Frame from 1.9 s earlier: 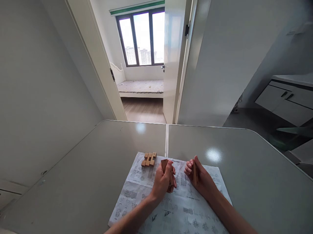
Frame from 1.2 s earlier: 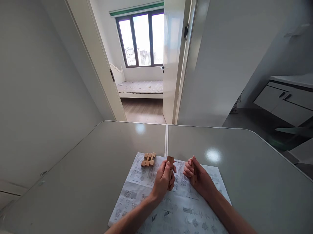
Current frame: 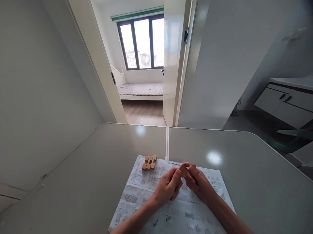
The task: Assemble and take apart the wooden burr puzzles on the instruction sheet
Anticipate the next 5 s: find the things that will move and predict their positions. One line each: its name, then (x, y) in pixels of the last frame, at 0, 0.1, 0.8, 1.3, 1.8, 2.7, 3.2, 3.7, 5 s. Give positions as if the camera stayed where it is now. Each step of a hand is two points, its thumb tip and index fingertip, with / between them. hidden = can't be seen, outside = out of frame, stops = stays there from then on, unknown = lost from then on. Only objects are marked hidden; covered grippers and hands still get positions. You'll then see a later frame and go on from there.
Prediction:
wooden puzzle plank with central slot: (192, 166) (192, 170) (198, 165) (198, 165) (197, 166) (196, 174) stops
light wooden puzzle plank with notched slot: (180, 171) (182, 170) (186, 170) (186, 172) (185, 172) (185, 172) (187, 174) (185, 175) (183, 176)
brown wooden puzzle plank with side notch: hidden hidden (187, 182) (183, 186) (183, 194) stops
left hand: (167, 168)/(168, 176) (169, 169)/(171, 176) (169, 170)/(173, 175) (171, 178)/(172, 177) (175, 184)/(173, 177) (165, 169)/(167, 178) (168, 171)/(165, 181) (168, 170)/(163, 180) (168, 171)/(167, 178)
right hand: (176, 163)/(169, 165) (173, 167)/(168, 168) (181, 159)/(175, 159) (179, 160)/(174, 161) (178, 160)/(173, 162) (181, 157)/(173, 162) (182, 155)/(174, 159) (182, 158)/(172, 159) (184, 158)/(171, 156)

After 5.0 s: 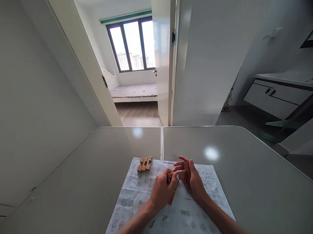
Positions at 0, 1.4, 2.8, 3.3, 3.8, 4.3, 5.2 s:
wooden puzzle plank with central slot: (187, 172) (186, 175) (178, 164) (178, 161) stops
light wooden puzzle plank with notched slot: (177, 174) (176, 175) (168, 166) (171, 166) stops
left hand: (162, 170)/(162, 177) (163, 170)/(164, 180) (153, 161)/(156, 169) (156, 164)/(161, 172) (157, 164)/(160, 173) (157, 165)/(158, 175) (156, 164)/(157, 175)
right hand: (177, 157)/(165, 155) (173, 159)/(164, 154) (168, 160)/(161, 160) (167, 161)/(162, 154) (161, 166)/(163, 155) (161, 166)/(161, 155) (161, 166)/(161, 155)

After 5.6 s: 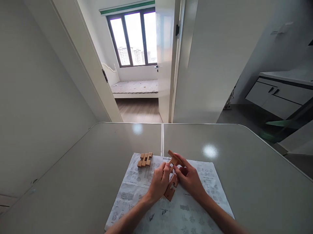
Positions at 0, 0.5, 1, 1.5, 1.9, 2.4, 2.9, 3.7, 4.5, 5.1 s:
left hand: (156, 161)/(157, 171) (157, 161)/(156, 171) (160, 164)/(161, 173) (162, 169)/(165, 170) (162, 168)/(161, 168) (161, 167)/(160, 168) (161, 168)/(160, 169) (161, 168)/(160, 172) (160, 165)/(160, 172) (153, 160)/(158, 166)
right hand: (162, 163)/(161, 151) (161, 162)/(161, 153) (163, 162)/(165, 156) (163, 163)/(164, 157) (163, 163)/(162, 155) (163, 164)/(161, 156) (163, 164)/(161, 156) (162, 164)/(160, 157) stops

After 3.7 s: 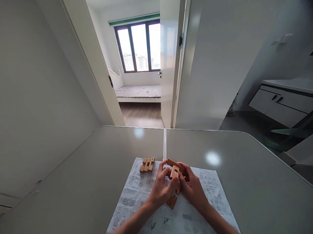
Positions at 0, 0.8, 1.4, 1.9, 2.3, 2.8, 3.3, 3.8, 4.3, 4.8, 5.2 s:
wooden puzzle plank with central slot: (176, 166) (176, 166) (175, 167) (176, 171) (176, 171) (176, 171) (176, 170) (168, 163) (165, 161) stops
light wooden puzzle plank with notched slot: (175, 172) (175, 173) (175, 173) (175, 176) (176, 178) (176, 179) (177, 177) (167, 167) (162, 164) stops
left hand: (165, 174)/(164, 177) (163, 171)/(163, 177) (156, 166)/(162, 172) (154, 163)/(159, 159) (155, 164)/(161, 161) (159, 167)/(162, 161) (169, 184)/(162, 160) (156, 166)/(156, 157) (149, 160)/(154, 158) stops
right hand: (166, 169)/(163, 162) (166, 169)/(163, 163) (167, 169)/(162, 164) (166, 171)/(160, 167) (165, 171)/(160, 166) (165, 171)/(161, 168) (165, 171)/(162, 166) (164, 170)/(164, 170) (159, 207)/(156, 190) (157, 208)/(156, 191) (155, 205)/(157, 192)

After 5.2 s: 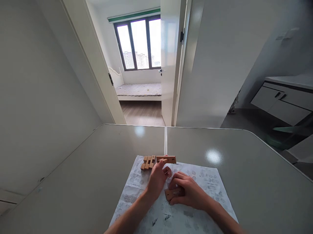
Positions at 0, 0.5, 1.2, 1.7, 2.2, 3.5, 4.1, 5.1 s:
wooden puzzle plank with central slot: (166, 159) (166, 159) (165, 163) (165, 163) (166, 162) (169, 162) (170, 162) (172, 163)
light wooden puzzle plank with notched slot: (163, 161) (163, 162) (160, 160) (160, 160) (163, 162) hidden (168, 165) (172, 168)
brown wooden puzzle plank with side notch: (174, 193) (176, 180) (179, 170) (176, 168) (176, 168) (173, 174) (176, 173) (179, 170)
left hand: (150, 157)/(155, 157) (149, 156)/(155, 157) (141, 153)/(157, 156) (141, 153)/(158, 156) (146, 155)/(158, 156) (155, 163)/(159, 156) (156, 166)/(159, 153) (162, 170)/(162, 154)
right hand: (156, 202)/(158, 189) (161, 176)/(162, 182) (169, 165)/(170, 172) (170, 164)/(167, 170) (171, 162)/(166, 168) (164, 170)/(161, 169) (164, 170)/(160, 167) (166, 168)/(162, 166)

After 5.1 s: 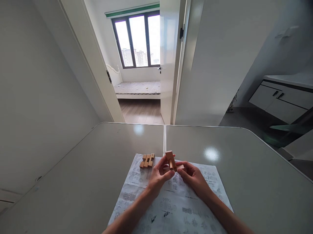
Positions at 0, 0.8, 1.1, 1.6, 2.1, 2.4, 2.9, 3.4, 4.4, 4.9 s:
wooden puzzle plank with central slot: (171, 161) (172, 165) (174, 168) (175, 164) (181, 165) (182, 165) (181, 168) (180, 168) (177, 172) (177, 173)
light wooden puzzle plank with notched slot: (171, 166) hidden hidden hidden (187, 165) (189, 166) (188, 170) (188, 170) (177, 178) (175, 179)
brown wooden puzzle plank with side notch: (178, 168) (174, 174) (175, 178) (179, 169) (182, 169) (183, 169) (182, 173) stops
left hand: (161, 168)/(161, 152) (158, 164)/(163, 159) (158, 162)/(160, 154) (157, 160)/(168, 163) (168, 171)/(170, 166) (168, 174)/(166, 165) (167, 176)/(161, 155) (168, 176)/(161, 155) (172, 183)/(160, 155) (173, 186)/(160, 157)
right hand: (165, 165)/(161, 164) (166, 167)/(168, 171) (167, 167)/(171, 174) (172, 159)/(171, 169) (177, 156)/(178, 169) (176, 156)/(181, 169) (174, 157)/(181, 174) (175, 157)/(181, 175) (170, 161)/(170, 171) (167, 165)/(163, 172)

